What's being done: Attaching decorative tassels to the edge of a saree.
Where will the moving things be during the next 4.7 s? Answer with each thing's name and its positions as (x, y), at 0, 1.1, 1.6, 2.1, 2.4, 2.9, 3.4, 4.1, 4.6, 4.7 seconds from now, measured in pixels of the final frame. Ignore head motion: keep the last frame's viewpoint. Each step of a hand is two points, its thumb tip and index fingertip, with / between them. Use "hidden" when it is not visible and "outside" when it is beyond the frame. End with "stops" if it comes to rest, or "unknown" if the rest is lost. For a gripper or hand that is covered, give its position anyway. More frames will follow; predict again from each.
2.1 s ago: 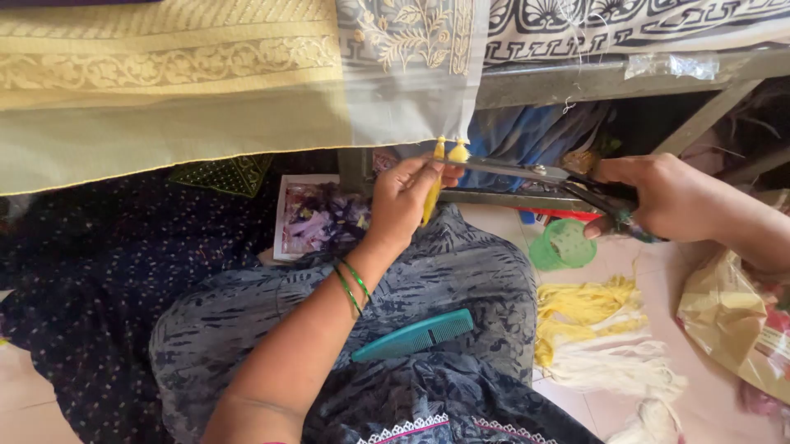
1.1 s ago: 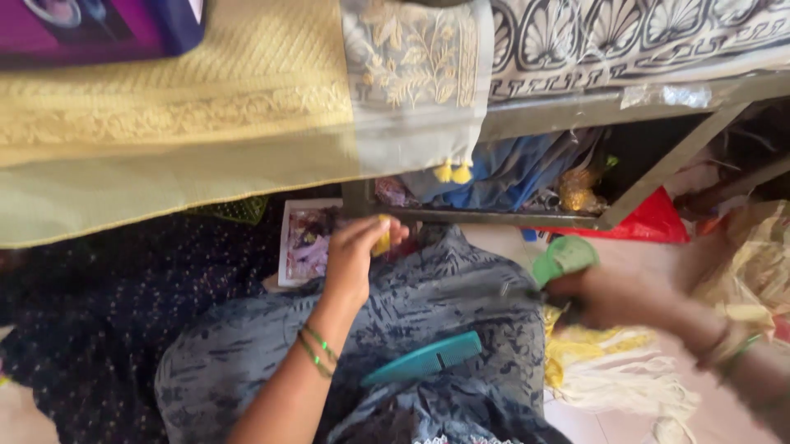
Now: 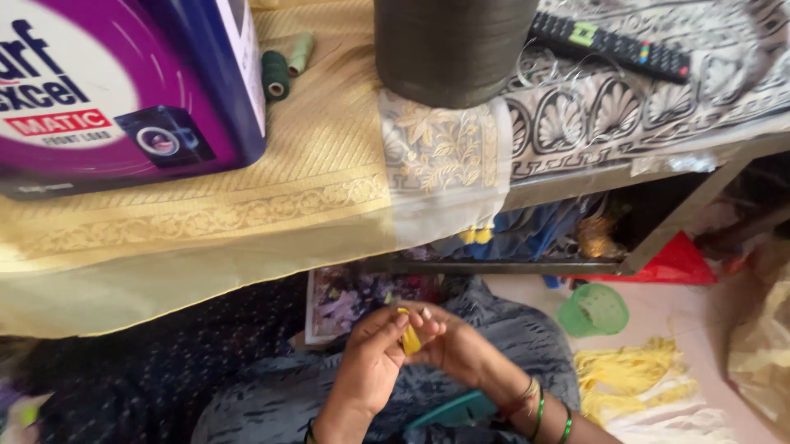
yellow tassel thread bundle: (407, 333) (419, 298) (616, 297) (516, 281) (464, 273) (464, 278) (452, 285) (454, 280) (445, 309) (450, 290)
left hand: (400, 318)/(416, 321) (417, 316)/(422, 314) (464, 243)/(461, 208) (465, 232)/(477, 226) (433, 234)/(439, 220) (441, 254)/(437, 232) (444, 258)/(447, 248) (447, 258)/(446, 247) (442, 249)/(456, 259) (445, 250)/(454, 241)
right hand: (423, 309)/(394, 311) (432, 281)/(432, 277) (632, 274)/(632, 272) (604, 285)/(599, 281) (475, 260)/(477, 257) (461, 254)/(455, 248) (458, 251)/(454, 245) (462, 253)/(458, 245) (477, 264)/(479, 224) (514, 256)/(528, 229)

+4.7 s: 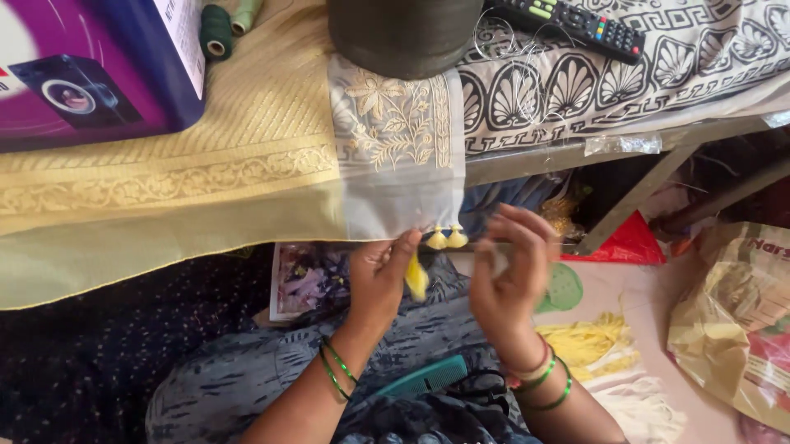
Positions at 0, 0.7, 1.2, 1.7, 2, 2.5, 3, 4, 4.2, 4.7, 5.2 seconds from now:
yellow tassel thread bundle: (416, 276) (424, 252) (422, 254) (478, 198) (454, 292) (419, 245) (413, 243) (419, 261) (420, 265) (427, 257) (433, 249)
left hand: (412, 237)/(422, 229) (419, 234)/(442, 239) (414, 224)/(432, 220) (423, 237)/(434, 240) (423, 250)/(426, 236) (413, 242)/(425, 245) (410, 241)/(415, 256) (424, 242)/(418, 234) (428, 229)/(432, 238) (422, 253)/(415, 250) (428, 233)/(440, 234)
right hand: (476, 243)/(490, 217) (454, 227)/(462, 223) (467, 197)/(475, 197) (564, 128)/(574, 142) (537, 291)/(528, 307) (437, 222)/(425, 223) (431, 229)/(417, 233) (431, 230)/(423, 235) (427, 244)/(422, 239) (430, 230)/(422, 240) (439, 258)/(432, 258)

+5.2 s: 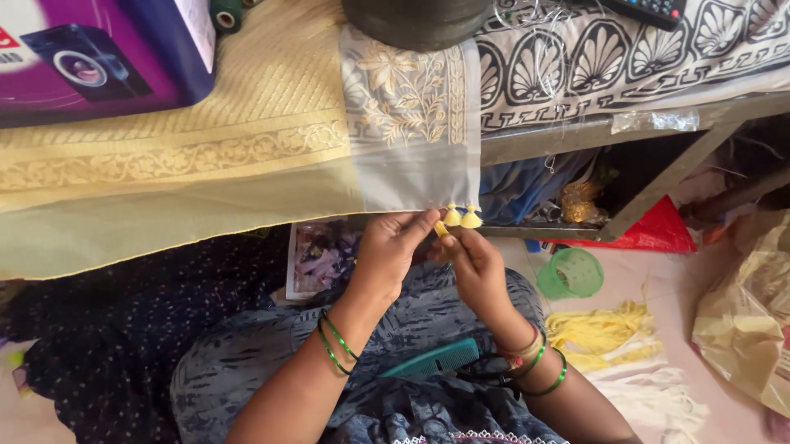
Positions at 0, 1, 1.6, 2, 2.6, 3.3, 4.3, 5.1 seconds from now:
yellow tassel thread bundle: (441, 231) (431, 239) (434, 240) (437, 248) (436, 237) (439, 224) hidden (439, 227)
thin silver tying thread: hidden hidden (608, 50) (550, 178) (493, 304) (499, 229) (424, 251) (454, 264)
left hand: (435, 214)/(447, 216) (436, 213)/(445, 211) (441, 210)/(449, 208) (445, 214)/(455, 218) (437, 209)/(448, 209) (424, 206)/(435, 201) (436, 216)/(450, 221) (432, 210)/(446, 213)
right hand: (446, 240)/(439, 239) (564, 16)/(564, 2) (585, 51)/(586, 42) (458, 256)/(447, 252) (478, 248)/(470, 251) (643, 248)/(629, 256) (448, 283)/(442, 237) (462, 296)/(472, 261)

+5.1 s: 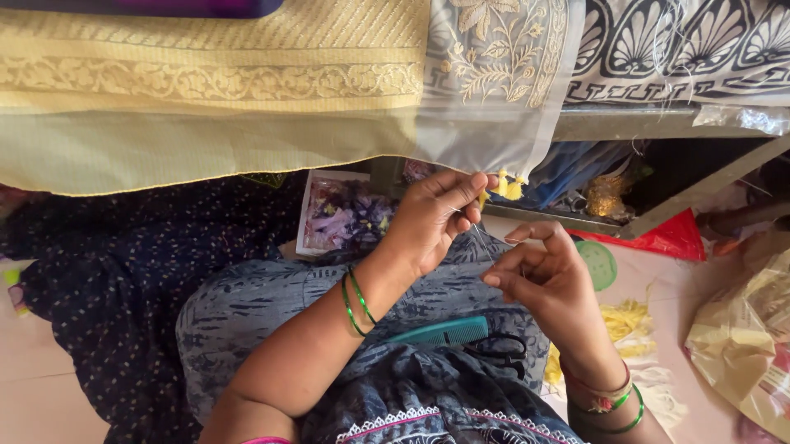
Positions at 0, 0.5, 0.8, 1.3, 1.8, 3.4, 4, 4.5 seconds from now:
yellow tassel thread bundle: (481, 199) (475, 207) (471, 213) (479, 226) (458, 216) hidden hidden hidden
thin silver tying thread: (491, 239) (506, 229) (505, 218) (515, 187) hidden hidden hidden hidden
left hand: (478, 179)/(490, 185) (482, 189)/(489, 196) (487, 188)/(486, 197) (491, 196)/(495, 201) (474, 188)/(481, 193) (490, 189)/(492, 192) (479, 191)/(482, 190) (486, 192)/(480, 194)
right hand: (494, 273)/(510, 239) (547, 241)/(540, 226) (547, 247)/(542, 232) (543, 181)/(543, 169) (472, 175)/(467, 163) unknown

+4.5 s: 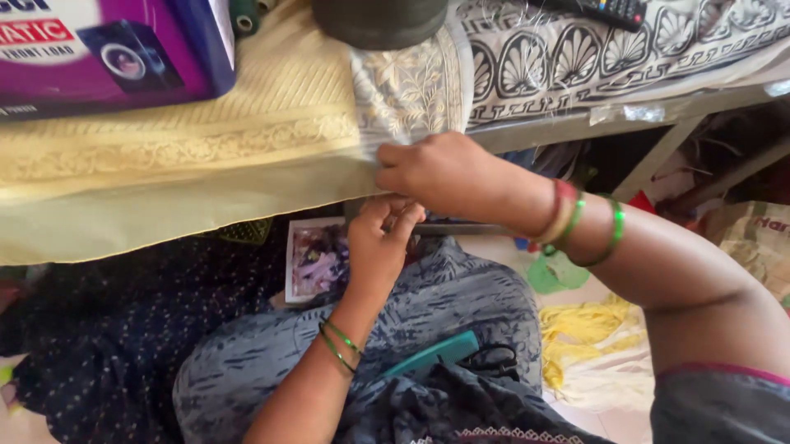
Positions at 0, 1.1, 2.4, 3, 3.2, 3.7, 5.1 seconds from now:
yellow tassel thread bundle: hidden hidden (423, 223) (415, 223) (427, 212) hidden (420, 205)
thin silver tying thread: hidden hidden hidden (409, 197) (410, 203) (414, 217) (422, 218)
left hand: (417, 207)/(413, 209) (412, 208)/(410, 202) (411, 207)/(401, 210) (404, 206)/(397, 204) (417, 213)/(413, 216) (418, 219)/(414, 212) (425, 231)/(423, 225)
right hand: (413, 196)/(396, 186) (430, 202)/(410, 199) (426, 193)/(424, 199) (423, 199)/(423, 200) (422, 200)/(426, 197) (441, 219)/(431, 215) (435, 195)/(438, 193)

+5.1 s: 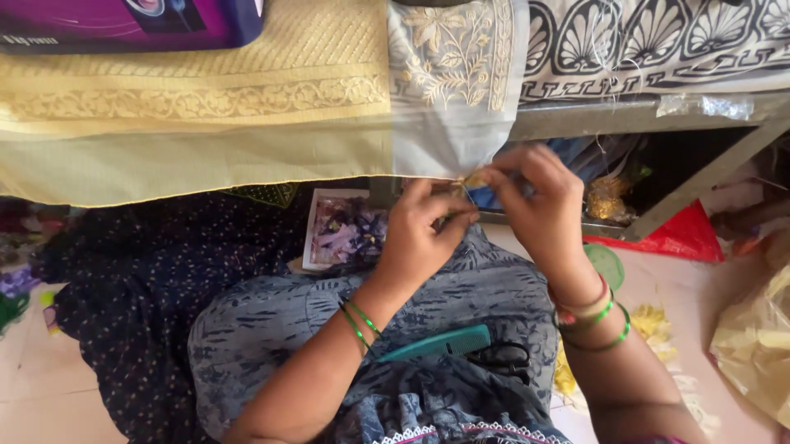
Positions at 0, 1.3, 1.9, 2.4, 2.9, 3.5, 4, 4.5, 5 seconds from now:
black-handled scissors: (496, 359) (496, 359) (496, 359) (496, 359) (496, 359) (496, 359) (505, 362) (535, 367) (553, 257)
yellow tassel thread bundle: (474, 181) (458, 207) (458, 207) (458, 207) (458, 207) (458, 207) (462, 207) (463, 173) (447, 167)
thin silver tying thread: (465, 197) (460, 176) (459, 177) (465, 184) (471, 191) (462, 184) (455, 179) (448, 174) (441, 169)
left hand: (467, 212)/(466, 205) (445, 177)/(442, 184) (459, 187)/(452, 184) (460, 187)/(452, 180) (470, 201)/(463, 197) (435, 184)/(432, 186) (453, 205)/(454, 202) (450, 187)/(445, 185) (436, 173)/(429, 176)
right hand: (483, 174)/(488, 172) (497, 195)/(481, 183) (473, 182)/(472, 155) (475, 187)/(467, 172) (491, 193)/(487, 187) (483, 202)/(485, 202) (491, 338)/(484, 332) (571, 389)/(552, 374) (571, 307)/(574, 299)

